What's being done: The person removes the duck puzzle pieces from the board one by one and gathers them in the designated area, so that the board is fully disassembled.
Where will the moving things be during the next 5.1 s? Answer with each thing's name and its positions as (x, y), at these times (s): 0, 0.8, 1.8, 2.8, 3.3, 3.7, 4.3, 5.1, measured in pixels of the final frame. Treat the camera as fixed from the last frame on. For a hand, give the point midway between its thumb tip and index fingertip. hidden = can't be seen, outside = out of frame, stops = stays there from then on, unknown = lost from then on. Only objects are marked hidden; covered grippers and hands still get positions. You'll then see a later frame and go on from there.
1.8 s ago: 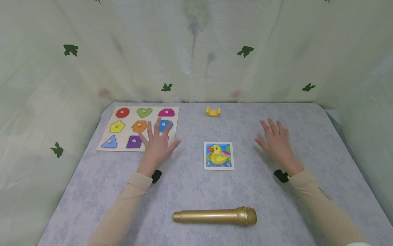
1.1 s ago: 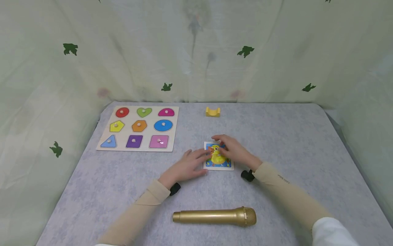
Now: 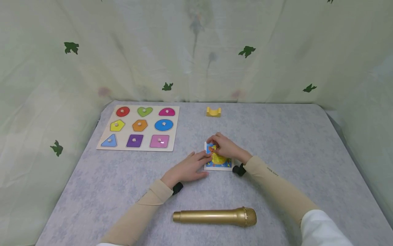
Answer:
blue puzzle piece with orange duck beak: (211, 148) (219, 142) (244, 144) hidden hidden (245, 144) stops
right hand: (206, 147) (213, 138) (239, 141) (217, 144) (211, 148) (212, 150) (212, 149) (211, 147)

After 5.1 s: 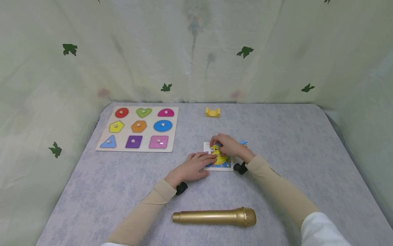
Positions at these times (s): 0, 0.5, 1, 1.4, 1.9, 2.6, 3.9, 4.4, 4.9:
puzzle piece with yellow duck head: (217, 147) (227, 140) (258, 145) stops
blue puzzle piece with green tree: (226, 149) (226, 149) (226, 149) (226, 149) (226, 149) (227, 149) (253, 139) (269, 146) (268, 147)
left hand: (208, 166) (208, 166) (208, 166) (208, 167) (209, 166) (216, 165) (215, 166) unknown
right hand: (210, 147) (222, 138) (251, 142) (250, 143) (240, 143) (220, 149) (246, 136) (262, 142) (262, 144)

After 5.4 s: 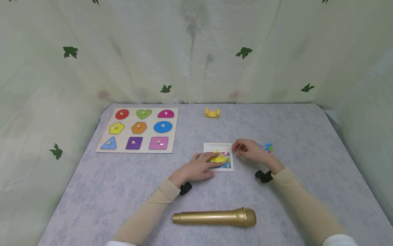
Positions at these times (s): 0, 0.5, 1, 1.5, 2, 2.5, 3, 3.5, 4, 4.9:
puzzle piece with duck tail and pink patch: (227, 156) (227, 156) (226, 156) (233, 152) (265, 154) (270, 158) stops
yellow duck body puzzle piece: (219, 156) (219, 156) (219, 156) (219, 156) (219, 156) (219, 156) (219, 156) (219, 156) (218, 155) (226, 152)
right hand: (230, 151) (221, 156) (220, 155) (228, 149) (259, 150) (264, 155) (264, 156) (233, 156) (215, 156) (220, 149)

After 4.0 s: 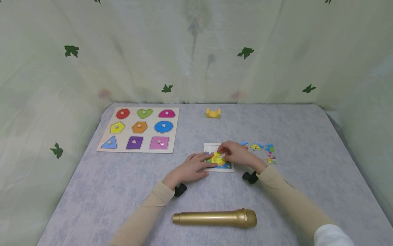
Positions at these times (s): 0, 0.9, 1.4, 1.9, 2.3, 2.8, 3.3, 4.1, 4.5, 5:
yellow duck body puzzle piece: (219, 156) (227, 152) (258, 153) (259, 158) stops
blue puzzle piece with yellow duck chest: (210, 156) (210, 156) (210, 156) (210, 156) (210, 156) (210, 156) (210, 156) (211, 156) (219, 151) (242, 155)
right hand: (216, 156) (221, 150) (251, 149) (252, 153) (252, 154) (237, 154) (210, 156) (206, 156) (214, 149) (238, 153)

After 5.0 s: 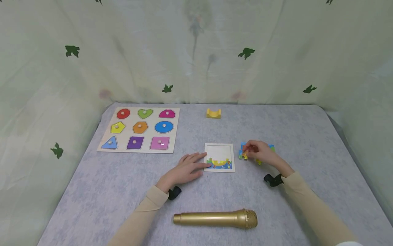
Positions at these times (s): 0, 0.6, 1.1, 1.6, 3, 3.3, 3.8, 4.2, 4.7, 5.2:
blue water corner puzzle piece: (228, 165) (228, 165) (228, 165) (228, 164) (253, 161) (272, 167) (274, 170) stops
right hand: (239, 153) (241, 155) (240, 154) (225, 161) (248, 158) (264, 162) (267, 168) (266, 169) (240, 162) (215, 163)

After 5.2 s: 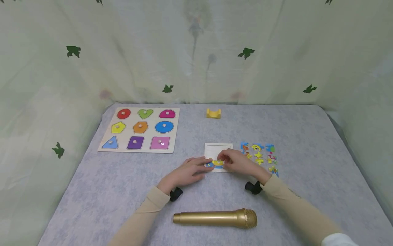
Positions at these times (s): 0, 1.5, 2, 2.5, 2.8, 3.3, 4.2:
puzzle piece with duck belly and water: (219, 164) (259, 169) (260, 171) (260, 170) (261, 170) (262, 169) hidden
blue corner puzzle piece with green plants: (211, 165) (211, 165) (211, 165) (211, 165) (211, 165) (210, 164) (231, 160)
right hand: (215, 162) (253, 166) (256, 169) (233, 162) (214, 161) (208, 161) (224, 158)

